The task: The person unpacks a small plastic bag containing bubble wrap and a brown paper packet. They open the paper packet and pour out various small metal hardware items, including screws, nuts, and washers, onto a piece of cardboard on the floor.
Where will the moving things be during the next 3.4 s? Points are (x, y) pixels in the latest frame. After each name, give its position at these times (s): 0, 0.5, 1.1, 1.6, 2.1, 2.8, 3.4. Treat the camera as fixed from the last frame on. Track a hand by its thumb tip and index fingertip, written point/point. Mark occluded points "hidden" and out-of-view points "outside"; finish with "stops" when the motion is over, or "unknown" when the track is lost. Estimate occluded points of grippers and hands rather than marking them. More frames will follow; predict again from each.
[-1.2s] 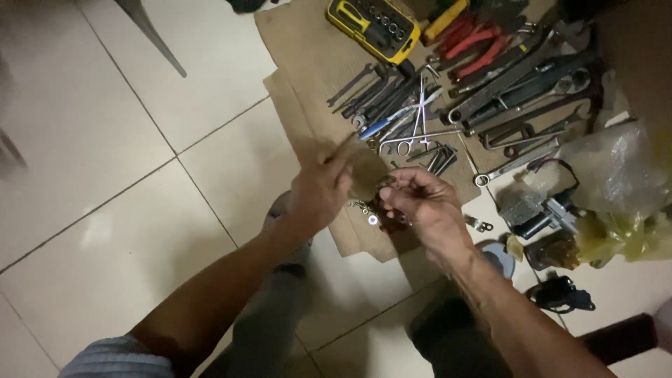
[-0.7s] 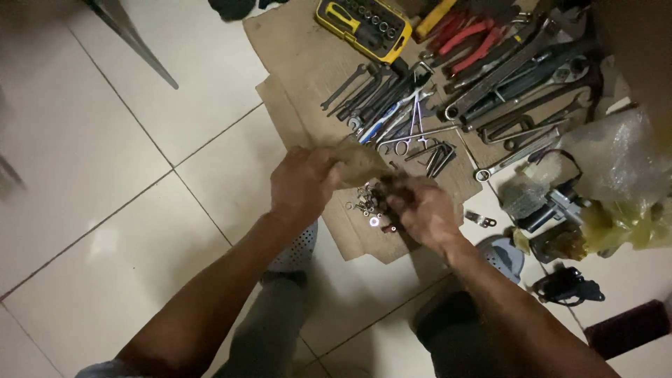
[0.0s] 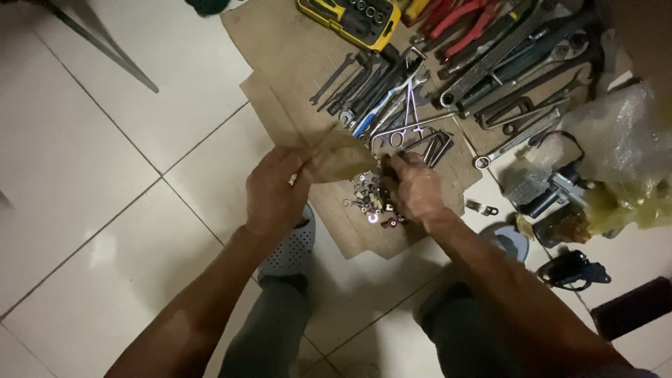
brown paper packet: (341, 158) (341, 154) (341, 151) (345, 158) (359, 156) (382, 169) (385, 173)
pile of small screws, nuts and washers: (372, 200) (374, 200) (362, 197) (364, 200) (384, 199) (408, 207) (427, 209)
left hand: (309, 161)/(313, 150) (313, 157)/(316, 145) (316, 161)/(316, 152) (318, 158)/(321, 155) (332, 171)/(329, 165) (354, 176)/(357, 166) (358, 178)/(360, 170)
right hand: (382, 185)/(385, 168) (386, 189)/(388, 182) (369, 179)/(371, 175) (375, 202)/(384, 199) (383, 183)/(382, 182) (416, 201)/(411, 192) (612, 145)/outside

